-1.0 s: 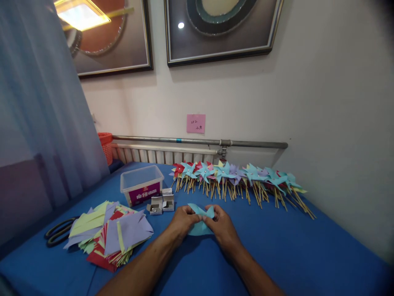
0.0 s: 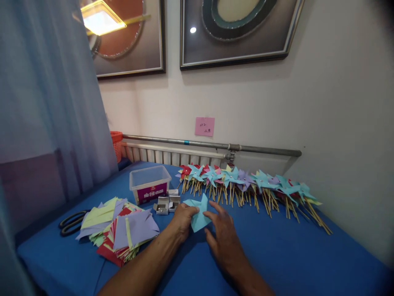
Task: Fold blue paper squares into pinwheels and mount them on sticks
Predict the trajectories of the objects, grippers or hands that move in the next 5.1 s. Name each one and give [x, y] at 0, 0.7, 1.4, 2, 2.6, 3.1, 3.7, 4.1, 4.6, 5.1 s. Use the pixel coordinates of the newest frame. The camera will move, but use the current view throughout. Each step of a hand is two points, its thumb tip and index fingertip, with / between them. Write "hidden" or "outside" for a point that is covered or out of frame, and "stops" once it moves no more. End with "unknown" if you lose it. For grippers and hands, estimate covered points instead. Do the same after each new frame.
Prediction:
light blue paper pinwheel: [199, 212] [202, 211] [205, 210] [207, 212] [209, 223] [214, 219] [218, 218] [214, 215] stops
left hand: [202, 208]/[197, 208] [206, 212]/[203, 213] [209, 211]/[205, 216] [210, 212]/[204, 218] [213, 219]/[207, 222] [206, 216]/[205, 213] [209, 222]/[213, 223] [206, 217]/[208, 220] [204, 219]/[204, 222] [201, 211]/[201, 210]
right hand: [210, 227]/[202, 213] [207, 218]/[205, 223] [211, 216]/[210, 226] [207, 215]/[213, 216] [208, 215]/[208, 219] [215, 211]/[214, 215] [215, 212]/[215, 215] [212, 212]/[211, 213] [209, 214]/[208, 217] [212, 212]/[210, 213]

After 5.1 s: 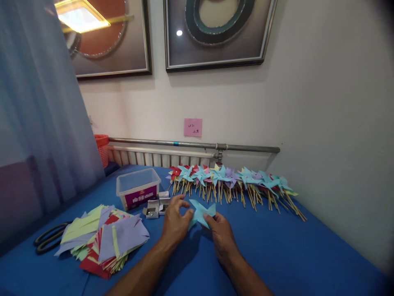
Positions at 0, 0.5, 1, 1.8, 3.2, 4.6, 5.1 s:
left hand: [191, 211]/[190, 210] [201, 217]/[192, 218] [199, 216]/[193, 218] [164, 202]/[165, 205] [176, 223]/[180, 224] [185, 213]/[186, 216] [196, 217]/[198, 220]

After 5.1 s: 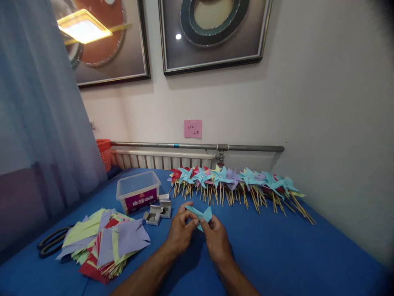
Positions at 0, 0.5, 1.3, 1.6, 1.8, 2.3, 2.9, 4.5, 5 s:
light blue paper pinwheel: [201, 217] [200, 217] [199, 216] [199, 217] [198, 217] [199, 217] [199, 218] [196, 222] [194, 224]
left hand: [196, 220]/[197, 223] [195, 219]/[196, 225] [193, 219]/[194, 222] [193, 220]/[194, 224] [193, 221]/[194, 224] [194, 220]/[195, 218] [188, 211]/[188, 212] [144, 176]/[144, 181] [141, 197]/[140, 195]
right hand: [199, 215]/[198, 216] [198, 216]/[197, 218] [196, 218]/[194, 215] [196, 218]/[197, 220] [196, 218]/[198, 223] [196, 217]/[197, 219] [200, 215]/[198, 212] [195, 220]/[194, 218] [195, 222]/[194, 220]

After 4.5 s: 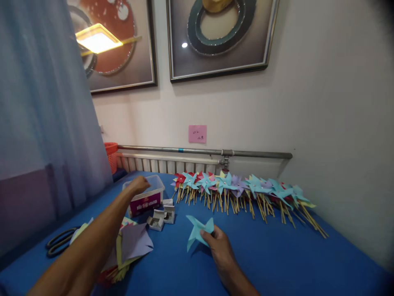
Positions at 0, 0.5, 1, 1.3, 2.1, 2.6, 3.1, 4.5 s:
light blue paper pinwheel: [199, 229] [198, 232] [199, 229] [209, 224] stops
thin wooden stick: hidden hidden hidden [179, 198] [196, 222] [198, 232] stops
left hand: [149, 180]/[149, 184] [145, 201]/[144, 198] unknown
right hand: [199, 228]/[198, 225] [198, 229]/[198, 227] [200, 228]/[199, 225] [207, 224]/[208, 222] stops

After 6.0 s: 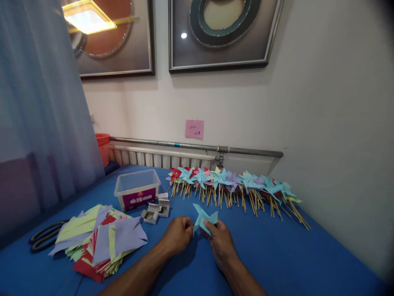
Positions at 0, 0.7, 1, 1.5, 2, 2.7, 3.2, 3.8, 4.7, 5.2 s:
light blue paper pinwheel: [204, 219] [205, 219] [205, 218] [204, 218] [206, 216] [204, 198] [205, 199] [204, 198] [207, 201] [202, 195]
thin wooden stick: [195, 226] hidden hidden hidden hidden [194, 214] [195, 216] [194, 213] [195, 215] [193, 210]
left hand: [190, 229]/[192, 233] [194, 230]/[193, 234] [195, 228]/[193, 234] [197, 225]/[193, 233] [195, 225]/[194, 231] [188, 222]/[189, 226] [190, 224]/[191, 227] [186, 224]/[189, 226] [187, 224]/[191, 226] [187, 219]/[189, 221]
right hand: [202, 218]/[204, 218] [203, 219]/[204, 217] [202, 218]/[205, 218] [203, 216]/[206, 216] [206, 215]/[208, 216] [213, 210]/[213, 210] [201, 216]/[199, 212] [210, 212]/[207, 208] [214, 209]/[214, 205] [203, 216]/[202, 218]

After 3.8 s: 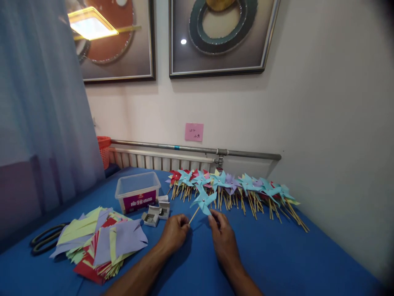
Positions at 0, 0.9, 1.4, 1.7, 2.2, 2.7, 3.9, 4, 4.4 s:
light blue paper pinwheel: [204, 200] [206, 203] [202, 197] [211, 204] [206, 205] [188, 178] hidden hidden hidden
thin wooden stick: [194, 215] [195, 217] [193, 212] [201, 218] [201, 218] [184, 188] hidden hidden hidden
small metal pin: [204, 200] [206, 203] [202, 197] [212, 204] [206, 205] hidden hidden hidden hidden
left hand: [186, 226]/[189, 228] [187, 226]/[191, 228] [187, 221]/[189, 224] [194, 228]/[197, 231] [193, 227]/[196, 231] [185, 197]/[188, 199] unknown
right hand: [209, 214]/[207, 210] [214, 211]/[213, 208] [203, 218]/[201, 220] [201, 220]/[200, 226] [199, 222]/[198, 229] stops

